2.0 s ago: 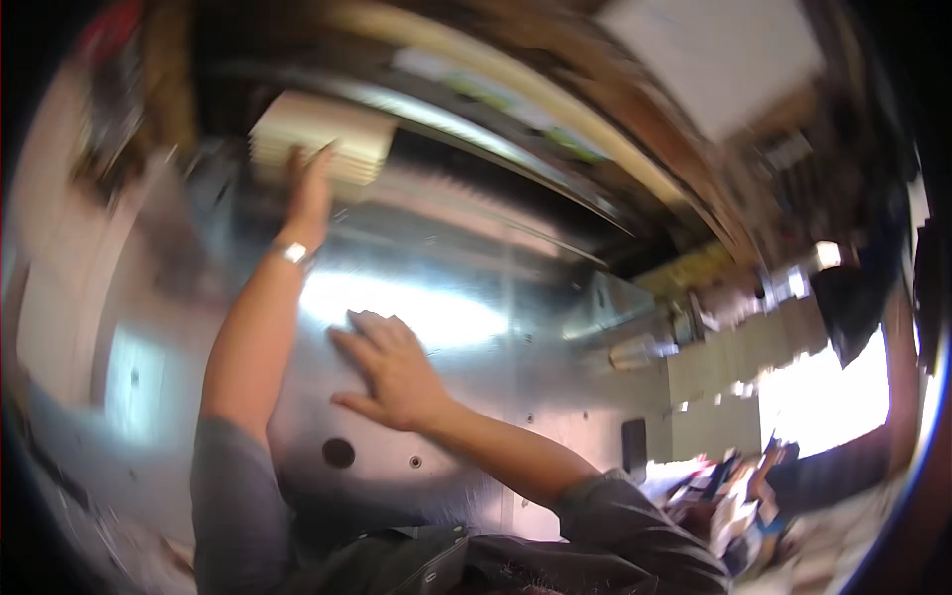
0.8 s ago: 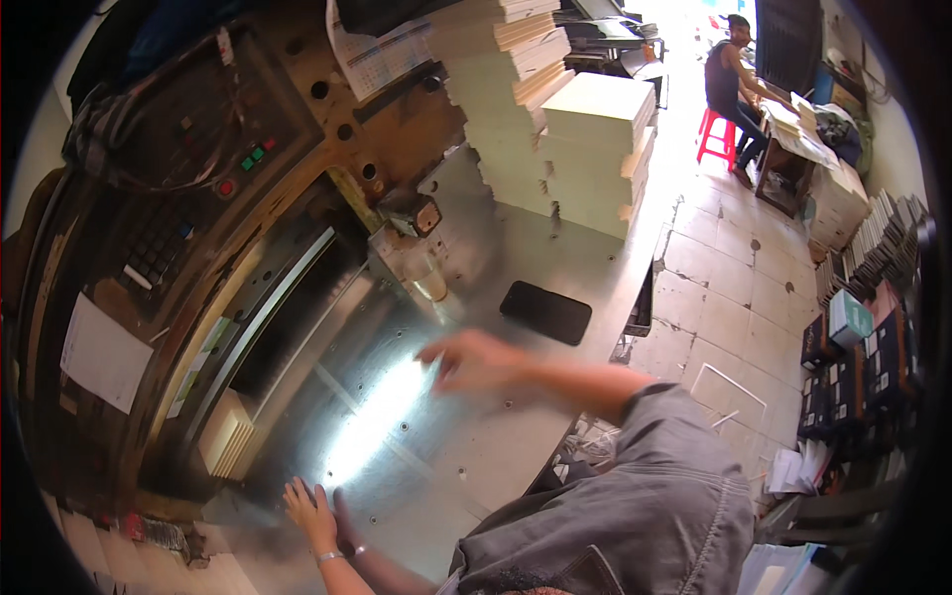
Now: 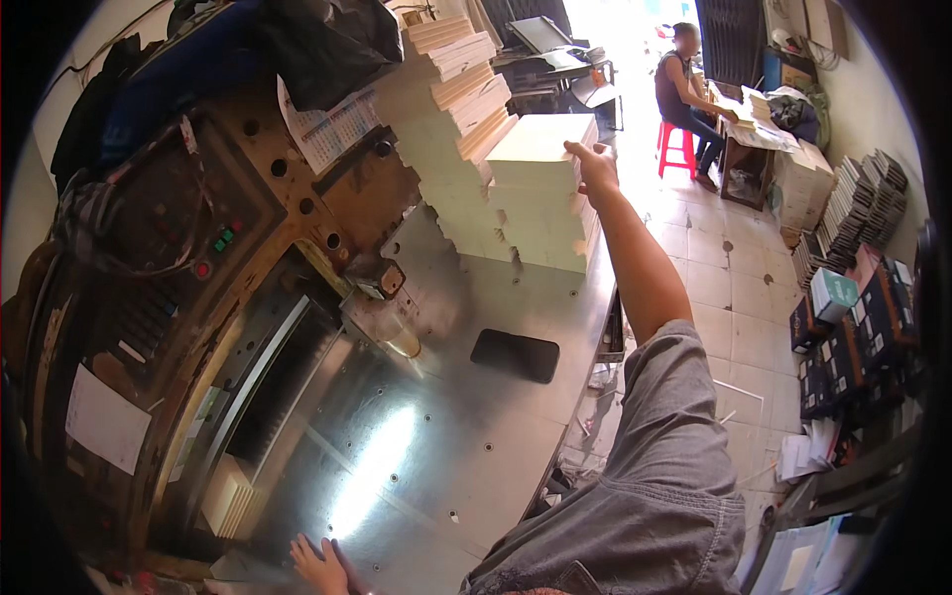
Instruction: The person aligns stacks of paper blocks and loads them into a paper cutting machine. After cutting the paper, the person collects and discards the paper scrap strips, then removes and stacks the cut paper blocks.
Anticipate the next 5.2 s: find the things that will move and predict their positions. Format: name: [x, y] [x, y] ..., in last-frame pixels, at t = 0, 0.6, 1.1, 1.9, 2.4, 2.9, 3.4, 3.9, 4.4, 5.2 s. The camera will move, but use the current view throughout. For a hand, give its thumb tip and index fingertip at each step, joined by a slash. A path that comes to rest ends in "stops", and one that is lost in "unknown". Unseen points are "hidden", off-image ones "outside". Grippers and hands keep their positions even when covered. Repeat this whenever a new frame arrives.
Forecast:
stack of cream paper blocks: [541, 150] [557, 154] [554, 158] [426, 464] [380, 541] [391, 521] [404, 516] [403, 426] [380, 494] [385, 508]
left hand: [323, 543]/[299, 538] [325, 542]/[300, 536] [326, 543]/[303, 538] [358, 546]/[329, 533] [425, 560]/[388, 547] [422, 559]/[388, 545] [426, 555]/[385, 544] [401, 548]/[383, 536] [388, 546]/[357, 536] [397, 545]/[370, 540]
right hand: [563, 143]/[596, 146] [596, 180]/[614, 155] [596, 176]/[585, 146] [443, 474]/[405, 435] [411, 536]/[371, 514] [434, 517]/[413, 508] [436, 510]/[417, 483] [470, 378]/[450, 328] [390, 430]/[378, 422] [429, 499]/[397, 440]

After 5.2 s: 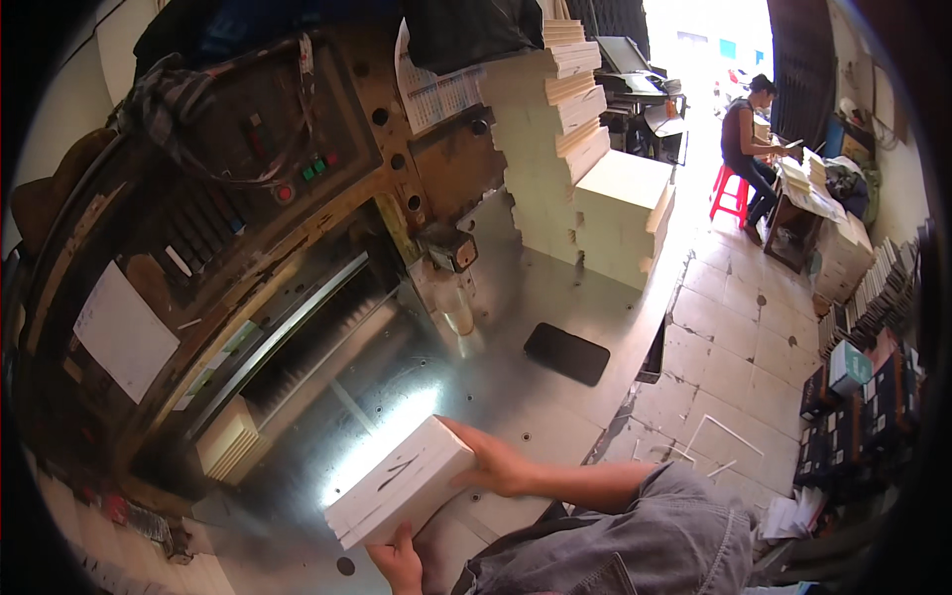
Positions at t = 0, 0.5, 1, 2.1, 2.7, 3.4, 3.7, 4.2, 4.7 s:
stack of cream paper blocks: [399, 482] [403, 484] [409, 502] [413, 501] [428, 501] [444, 486] [445, 487] [441, 488] [391, 448]
left hand: [402, 522]/[373, 512] [402, 531]/[375, 519] [410, 540]/[381, 531] [415, 546]/[390, 535] [417, 542]/[390, 528] [437, 537]/[413, 518] [436, 539]/[412, 520] [423, 544]/[392, 524] [377, 499]/[377, 496]
right hand: [452, 480]/[436, 414] [458, 483]/[456, 421] [461, 494]/[458, 439] [466, 498]/[466, 443] [479, 488]/[461, 428] [480, 493]/[465, 469] [484, 491]/[471, 470] [495, 483]/[482, 468] [445, 433]/[440, 417]

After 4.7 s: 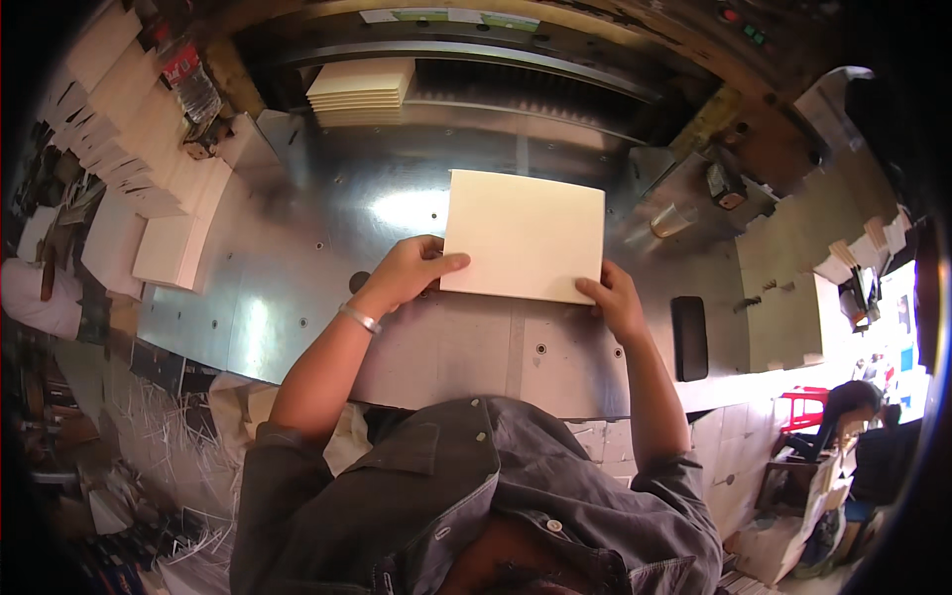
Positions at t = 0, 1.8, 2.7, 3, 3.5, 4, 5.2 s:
stack of cream paper blocks: [524, 237] [425, 91] [442, 93] [472, 89] [494, 91] [478, 87] [456, 80]
left hand: [465, 260]/[457, 256] [503, 87]/[459, 108] [508, 85]/[459, 104] [504, 84]/[495, 91] [463, 77]/[476, 94] [450, 76]/[469, 91] [484, 98]/[468, 105]
right hand: [579, 279]/[580, 260] [486, 110]/[487, 86] [514, 99]/[527, 95] [507, 108]/[529, 104] [484, 112]/[514, 99] [479, 111]/[508, 96] [491, 103]/[520, 96]

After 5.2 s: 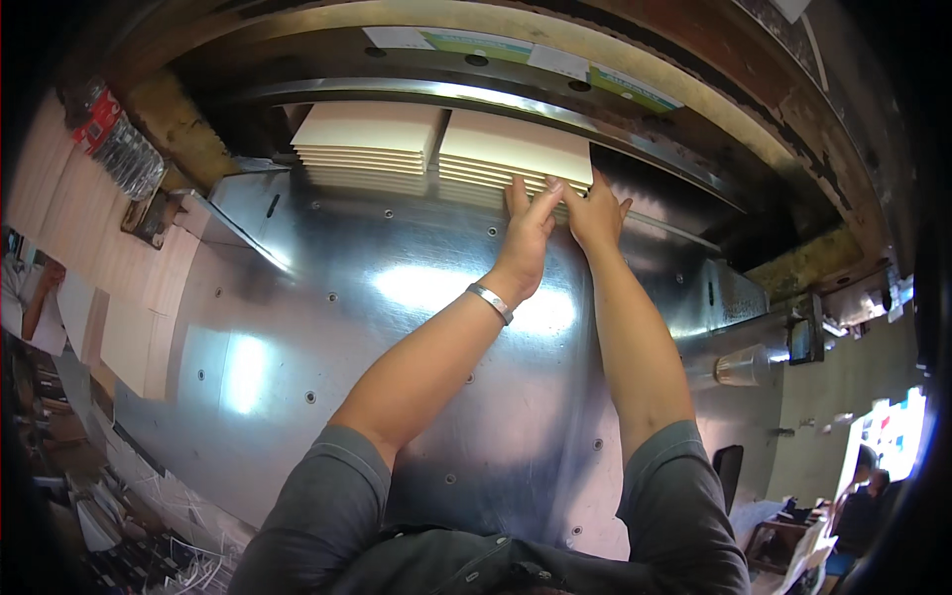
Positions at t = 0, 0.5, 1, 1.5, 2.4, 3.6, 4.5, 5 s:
stack of cream paper blocks with wide black marks: hidden hidden hidden hidden [842, 451] [838, 447] [832, 481] [829, 498]
left hand: [551, 184]/[518, 175] [561, 188]/[522, 175] [576, 211]/[529, 181] [550, 443]/[549, 374] [506, 418]/[506, 361] [502, 419]/[501, 367] [502, 423]/[505, 371] [505, 429]/[513, 381]
right hand: [550, 179]/[583, 165] [557, 180]/[586, 166] [557, 176]/[582, 165] [559, 244]/[594, 206] [823, 454]/[852, 454] [817, 419]/[832, 414] [806, 483]/[841, 471] [801, 522]/[830, 515]

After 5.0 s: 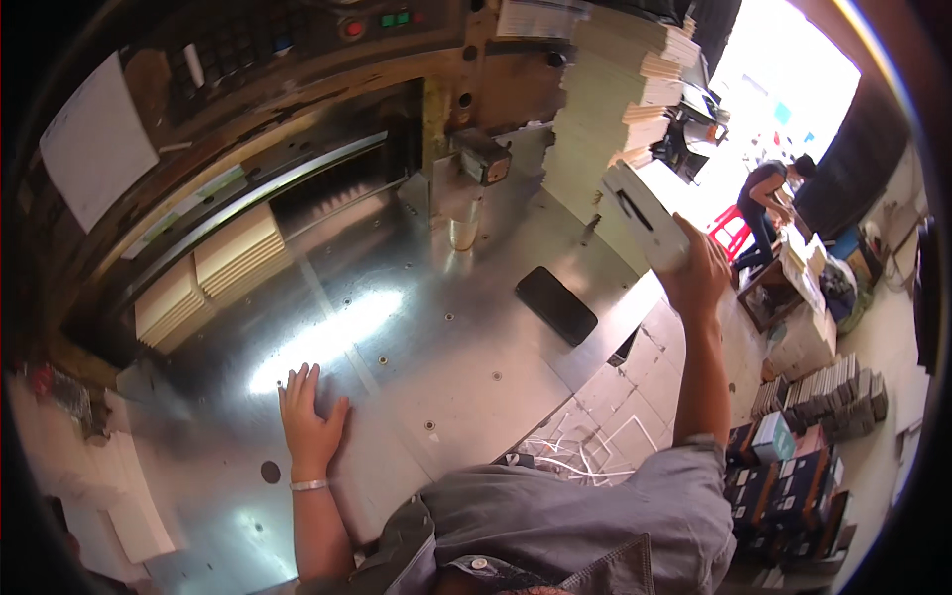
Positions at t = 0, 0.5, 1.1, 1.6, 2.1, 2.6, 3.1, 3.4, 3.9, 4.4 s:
stack of cream paper blocks with wide black marks: [657, 211] [395, 384] [329, 440] [335, 446] [332, 445] [329, 427] [334, 424] [336, 423] [323, 436] [323, 436]
left hand: [342, 402]/[316, 369] [379, 402]/[362, 381] [329, 478]/[308, 386] [337, 483]/[313, 394] [333, 490]/[311, 403] [325, 498]/[261, 468] [331, 489]/[272, 467] [335, 486]/[258, 463] [336, 485]/[305, 465] [335, 489]/[295, 466]
right hand: [659, 254]/[679, 218] [425, 456]/[398, 425] [400, 415]/[380, 374] [381, 423]/[372, 415] [405, 439]/[371, 363] [399, 432]/[365, 385] [395, 422]/[384, 382] [396, 417]/[389, 392] [399, 432]/[389, 374] [400, 438]/[397, 414]

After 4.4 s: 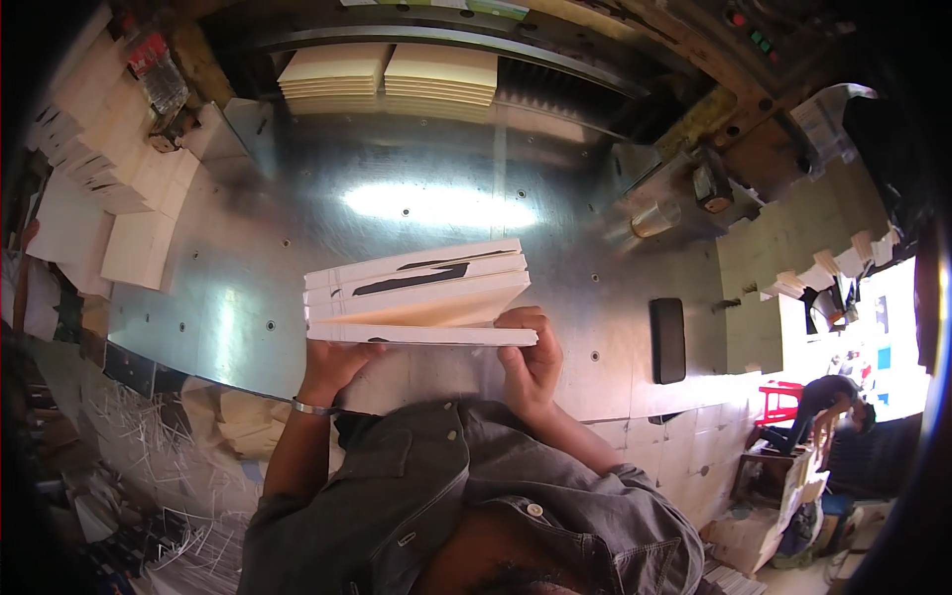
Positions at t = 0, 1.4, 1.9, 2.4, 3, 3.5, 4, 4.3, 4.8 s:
stack of cream paper blocks with wide black marks: [418, 292] [448, 289] [451, 298] [439, 301] [440, 293] [444, 291] [448, 292] [452, 290] [462, 278]
left hand: [379, 344]/[354, 296] [409, 338]/[387, 294] [404, 348]/[377, 305] [409, 345]/[395, 310] [408, 333]/[401, 307] [411, 336]/[401, 299] [406, 340]/[398, 306] [392, 337]/[385, 295] [393, 332]/[376, 287]
right hand: [500, 348]/[511, 325] [492, 326]/[508, 277] [499, 336]/[515, 302] [480, 341]/[482, 306] [481, 332]/[483, 301] [480, 330]/[484, 302] [483, 333]/[486, 301] [488, 329]/[492, 295] [502, 325]/[508, 295]

